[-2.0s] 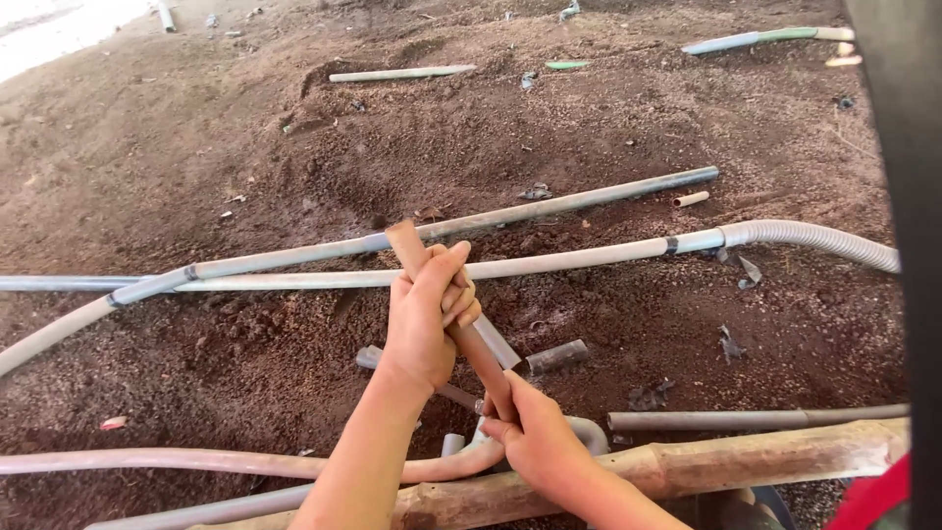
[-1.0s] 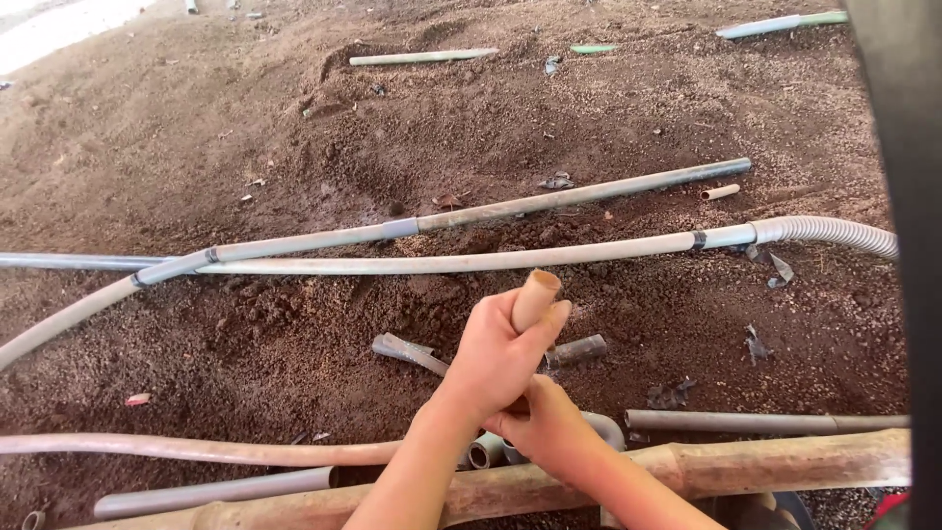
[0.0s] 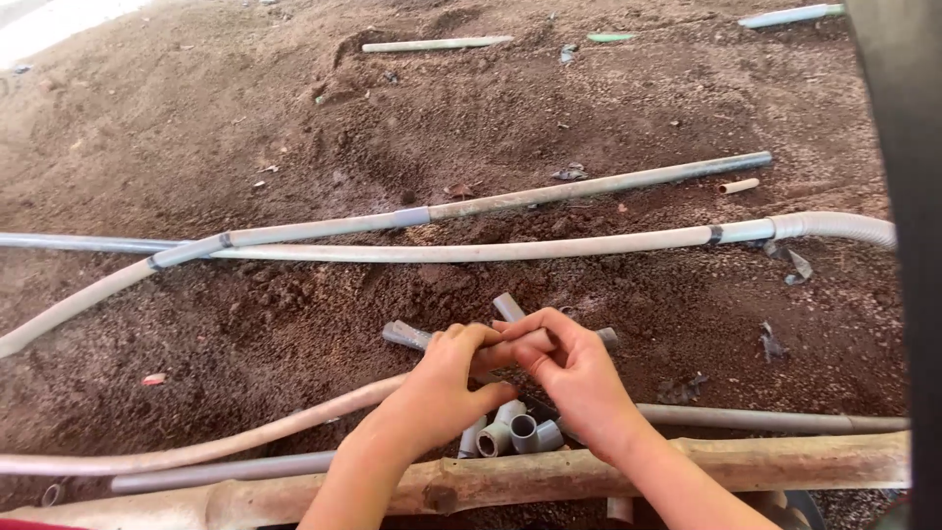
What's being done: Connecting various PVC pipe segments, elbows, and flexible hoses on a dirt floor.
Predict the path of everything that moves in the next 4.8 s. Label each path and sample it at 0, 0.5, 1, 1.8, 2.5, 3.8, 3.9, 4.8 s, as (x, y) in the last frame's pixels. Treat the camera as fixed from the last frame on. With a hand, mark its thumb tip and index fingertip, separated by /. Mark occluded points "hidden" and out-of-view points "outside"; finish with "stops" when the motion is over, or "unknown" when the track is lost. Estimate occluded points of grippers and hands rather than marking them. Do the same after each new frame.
pink flexible hose: (243, 442) (227, 467) (237, 343) (219, 270) (195, 279) (244, 276) (237, 279) (270, 294)
medium-length gray PVC pipe: (221, 473) (221, 473) (199, 474) (245, 417) (460, 348) (650, 395) (644, 395) (745, 371)
left hand: (509, 384)/(503, 344) (445, 365)/(475, 368) (332, 449)/(294, 444) (266, 361)/(302, 347) (396, 289)/(409, 275) (503, 399)/(492, 380) (501, 394)/(499, 381) (508, 310)/(496, 311)
right hand: (514, 344)/(504, 340) (519, 342)/(519, 340) (544, 323)/(543, 317) (522, 353)/(509, 371) (485, 396)/(491, 381) (593, 402)/(603, 394) (592, 403)/(602, 395) (684, 374)/(661, 374)

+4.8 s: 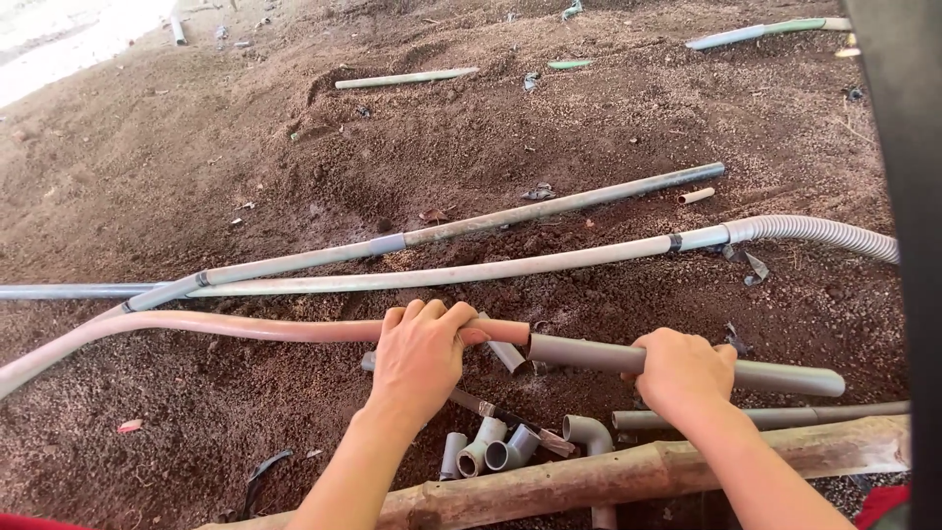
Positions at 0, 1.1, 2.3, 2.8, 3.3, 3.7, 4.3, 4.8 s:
pink flexible hose: (243, 327) (233, 386) (235, 380) (237, 379) (241, 380) (240, 383) (240, 449) (211, 413)
medium-length gray PVC pipe: (684, 365) (674, 375) (668, 345) (666, 424) (702, 444) (706, 453) (636, 379) (636, 379)
left hand: (478, 326)/(467, 328) (484, 333)/(481, 339) (491, 353)/(489, 356) (494, 396)/(501, 393) (481, 393)/(481, 403) (466, 380)/(473, 388) (483, 392)/(476, 384) (515, 496)/(489, 449)
right hand: (651, 376)/(631, 377) (646, 380)/(620, 384) (648, 365)/(624, 352) (529, 421)/(521, 399) (536, 424)/(525, 417) (541, 437)/(539, 418) (535, 400)/(533, 360) (587, 351)/(598, 337)

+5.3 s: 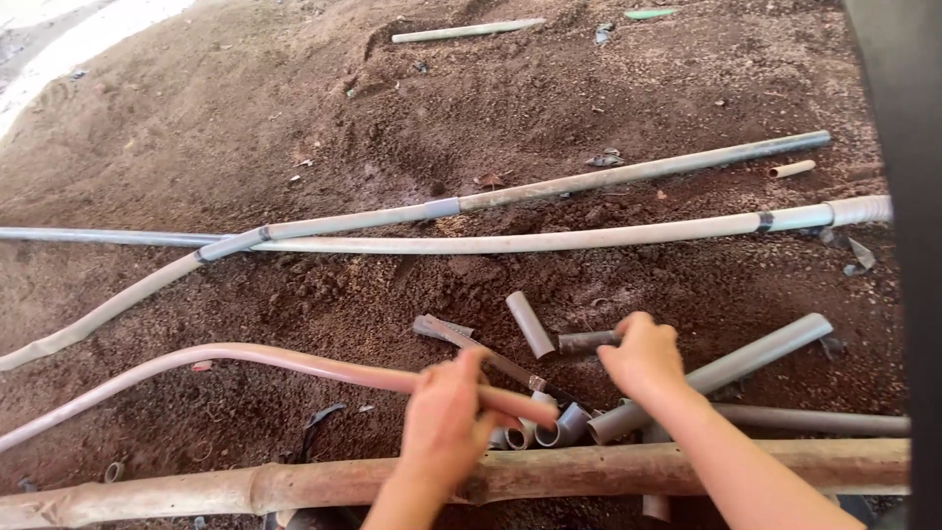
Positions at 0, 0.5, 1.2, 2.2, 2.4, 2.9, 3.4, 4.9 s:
pink flexible hose: (265, 355) (235, 375) (202, 385) (262, 470) (259, 469) (260, 468) (252, 472) (245, 473)
medium-length gray PVC pipe: (714, 377) (714, 377) (714, 377) (714, 377) (714, 377) (714, 377) (714, 377) (740, 272)
short light gray PVC coupling: (502, 433) (502, 433) (486, 437) (637, 318) (628, 322) (642, 322) (599, 339) (582, 338)
left hand: (505, 417)/(491, 366) (466, 349)/(441, 350) (464, 387)/(448, 379) (567, 326)/(549, 368) (573, 327)/(556, 375) (584, 348)/(569, 397) (579, 357)/(580, 378) (584, 353)/(575, 342)
right hand: (601, 348)/(617, 336) (518, 416)/(516, 394) (482, 438)/(489, 413) (639, 283)/(640, 308) (624, 280)/(634, 309) (627, 280)/(631, 318) (577, 298)/(604, 338) (696, 272)/(698, 298)

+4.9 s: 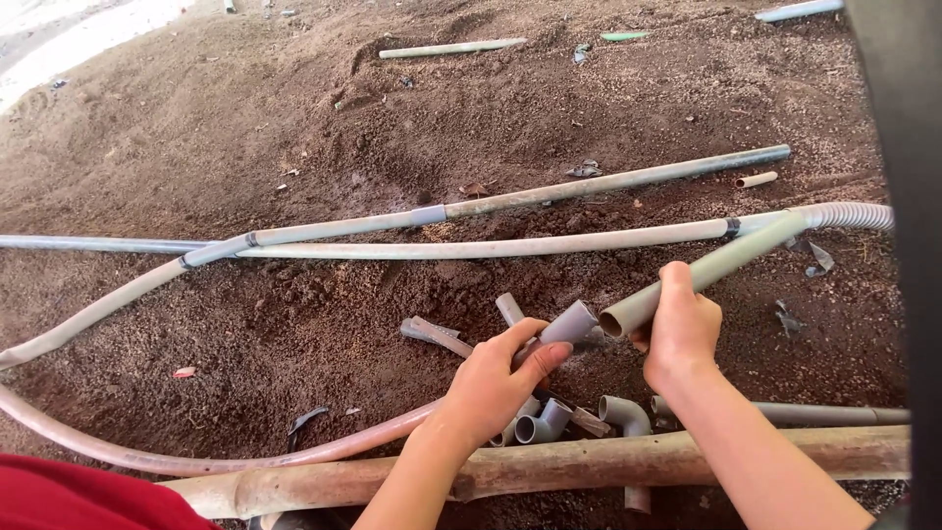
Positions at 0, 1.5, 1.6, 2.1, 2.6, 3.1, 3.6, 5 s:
pink flexible hose: (235, 467) (252, 461) (258, 459) (294, 458) (385, 437) (433, 427) (353, 450) (338, 457)
medium-length gray PVC pipe: (706, 269) (756, 362) (771, 369) stops
short light gray PVC coupling: (562, 330) (587, 342) (587, 345) (606, 331) (619, 331) (621, 332) (624, 333) (625, 387)
short dark gray pipe piece: (430, 333) (430, 333) (430, 333) (430, 333) (439, 331) (463, 206) (596, 335) (658, 299)
left hand: (565, 347)/(557, 339) (594, 358)/(570, 360) (593, 361)/(564, 374) (443, 328)/(445, 336) (422, 328)/(409, 330) (455, 230)/(448, 230) (569, 327)/(559, 341) (585, 338)/(586, 309)
right hand: (668, 272)/(671, 296) (717, 337)/(699, 349) (682, 319)/(654, 333) (582, 304)/(592, 311) (606, 300)/(609, 304) (604, 299)/(608, 305) (609, 293)/(607, 296) (658, 262)/(683, 300)

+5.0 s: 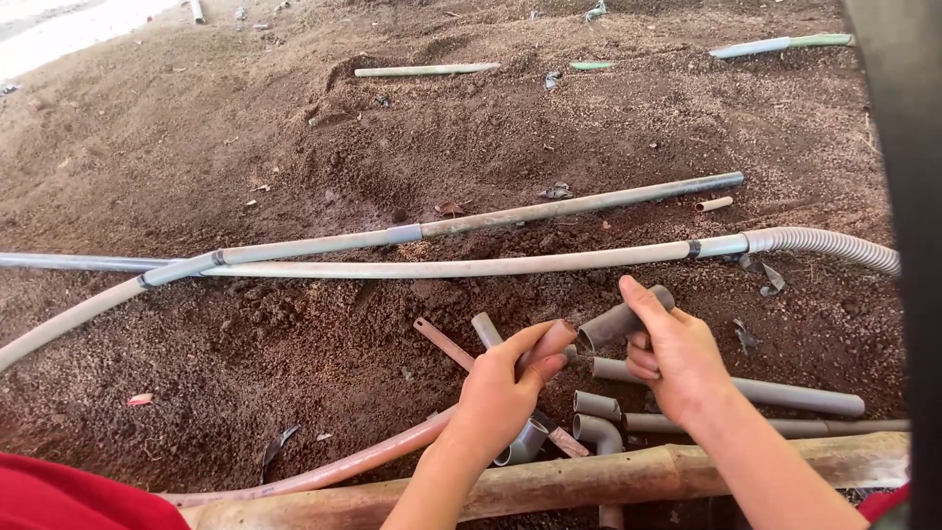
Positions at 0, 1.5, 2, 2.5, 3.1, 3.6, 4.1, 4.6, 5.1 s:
pink flexible hose: (309, 481) (321, 477) (310, 475) (210, 493) (295, 478) (298, 476) (303, 480) (270, 486) (286, 480)
medium-length gray PVC pipe: (739, 389) (739, 389) (739, 389) (739, 389) (750, 249) (760, 210) (680, 306) (660, 316) (660, 316)
short dark gray pipe piece: (624, 318) (596, 313) (554, 280) (581, 321) (599, 315) (615, 328) (599, 305) (594, 326) (595, 322)
long gray and green pipe: (802, 427) (802, 427) (802, 427) (802, 427) (802, 427) (802, 427) (802, 427) (778, 421) (818, 341)
left hand: (557, 355)/(558, 326) (571, 351)/(562, 337) (537, 318)/(537, 319) (561, 360)/(567, 365) (570, 350)/(565, 349) (582, 362)/(577, 359) (566, 337)/(559, 339) (576, 352)/(554, 346) (575, 350)/(551, 342)
right hand: (624, 281)/(648, 317) (597, 298)/(590, 317) (615, 390)/(604, 402) (633, 351)/(624, 380) (676, 280)/(666, 270) (660, 268)/(675, 258) (633, 327)/(626, 350) (676, 396)/(732, 397) (738, 313)/(738, 319)

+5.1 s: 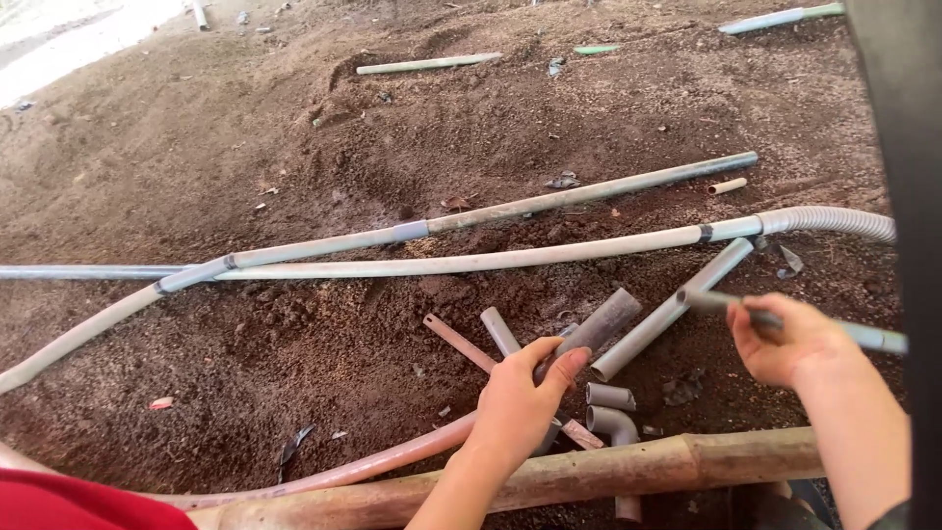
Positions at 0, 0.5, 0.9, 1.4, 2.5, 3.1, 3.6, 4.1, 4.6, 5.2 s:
pink flexible hose: (302, 484) (312, 481) (313, 480) (317, 480) (321, 479) (315, 490) (318, 488) (310, 485) stops
short dark gray pipe piece: (599, 325) (597, 322) (598, 324) (616, 349) (611, 341) (610, 343) (569, 287) (522, 259) stops
long gray and green pipe: (839, 333) (838, 281) (819, 245) (809, 189) (758, 207) hidden (905, 287) hidden (806, 236) (617, 321)
left hand: (586, 347)/(561, 338) (583, 343)/(567, 338) (588, 348)/(569, 339) (601, 378)/(592, 368) (591, 365)/(588, 373) (599, 379)/(589, 370) (588, 343)/(541, 300) (522, 313)/(561, 321) (544, 361)/(553, 372) (318, 328)/(357, 320)
right hand: (755, 301)/(756, 308) (741, 257)/(741, 248) (707, 264)/(719, 256) (712, 242)/(729, 247) (651, 275)/(643, 283) (660, 268)/(650, 278) (746, 236)/(737, 245) (671, 269)/(646, 288) (776, 196)/(778, 149) (752, 294)/(725, 288)

